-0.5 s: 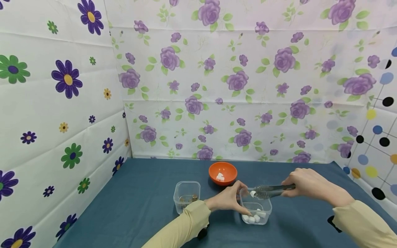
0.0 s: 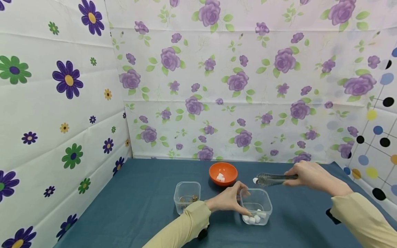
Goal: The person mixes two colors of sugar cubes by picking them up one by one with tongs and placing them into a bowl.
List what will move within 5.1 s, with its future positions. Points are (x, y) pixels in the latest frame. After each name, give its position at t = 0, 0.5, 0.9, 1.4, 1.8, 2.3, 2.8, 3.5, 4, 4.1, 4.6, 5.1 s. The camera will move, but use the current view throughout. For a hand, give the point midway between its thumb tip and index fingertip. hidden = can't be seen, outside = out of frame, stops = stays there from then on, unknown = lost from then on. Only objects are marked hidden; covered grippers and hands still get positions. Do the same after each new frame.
metal tongs: (275, 179) (265, 170) (251, 166) (245, 168) (246, 166) (260, 167) (269, 173) (269, 190) (261, 200) (260, 201) stops
white sugar cube: (256, 180) (246, 172) (235, 169) (230, 170) (225, 178) stops
right hand: (279, 180) (269, 174) (258, 170) (249, 171) (249, 168) (265, 171) (272, 176) (275, 193) (269, 201) (267, 202) (265, 202) (261, 202)

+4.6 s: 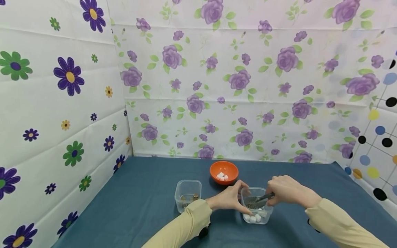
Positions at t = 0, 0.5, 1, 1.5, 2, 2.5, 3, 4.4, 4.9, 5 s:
metal tongs: (261, 200) (259, 200) (261, 199) (269, 197) (274, 189) (276, 179) (262, 169) (252, 167) (267, 170) (269, 171)
white sugar cube: hidden hidden (247, 204) (251, 200) (254, 192) (257, 181) (245, 172) hidden hidden hidden
right hand: (266, 201) (262, 201) (266, 200) (271, 197) (278, 190) (279, 180) (269, 174) (254, 169) (270, 174) (271, 174)

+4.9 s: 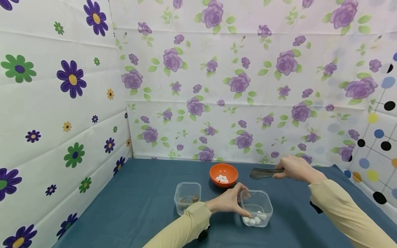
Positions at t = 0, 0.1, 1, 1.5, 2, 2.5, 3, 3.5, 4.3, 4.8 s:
metal tongs: (267, 172) (268, 174) (275, 185) (267, 195) (264, 200) (264, 202) (264, 202) (264, 198) (274, 182) (262, 171)
white sugar cube: hidden hidden hidden hidden hidden hidden (257, 209) (255, 205) (259, 186) (249, 175)
right hand: (269, 177) (271, 177) (280, 188) (274, 194) (272, 194) (269, 193) (270, 194) (273, 193) (283, 184) (272, 172)

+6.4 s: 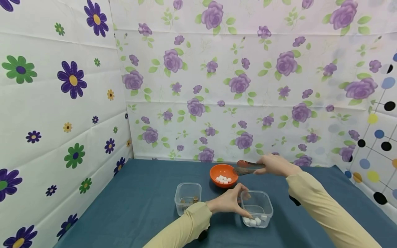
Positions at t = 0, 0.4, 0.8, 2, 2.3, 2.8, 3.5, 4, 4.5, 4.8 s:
metal tongs: (249, 167) (261, 168) (272, 177) (266, 201) (265, 203) (264, 203) (264, 205) (263, 202) (268, 197) (270, 195)
white sugar cube: (264, 218) (264, 218) (264, 218) hidden hidden hidden hidden (257, 209) (257, 204) (257, 202)
right hand: (252, 172) (266, 174) (275, 182) (271, 197) (269, 197) (267, 198) (267, 198) (270, 195) (277, 195) (279, 196)

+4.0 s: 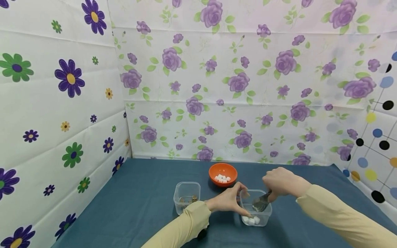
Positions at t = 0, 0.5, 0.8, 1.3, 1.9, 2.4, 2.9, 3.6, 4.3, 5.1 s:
metal tongs: (262, 200) (266, 196) (269, 194) (272, 179) (258, 171) (245, 167) (241, 169) (253, 168) (267, 171) (270, 188)
white sugar cube: (256, 208) (256, 203) (256, 200) (256, 183) (245, 174) (234, 171) (231, 172) hidden hidden hidden
right hand: (269, 193) (276, 194) (278, 194) (280, 183) (267, 174) (253, 168) (248, 170) (259, 169) (275, 177) (278, 191)

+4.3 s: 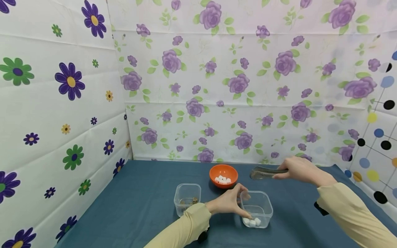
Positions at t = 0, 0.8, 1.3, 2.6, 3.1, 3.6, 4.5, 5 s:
metal tongs: (268, 172) (271, 190) (267, 201) (266, 205) (266, 206) (269, 201) (273, 182) (264, 173)
white sugar cube: (257, 222) (257, 222) (257, 222) hidden (256, 214) (257, 210) (256, 186) (248, 176)
right hand: (275, 178) (278, 192) (275, 200) (270, 204) (271, 204) (277, 195) (283, 181) (273, 172)

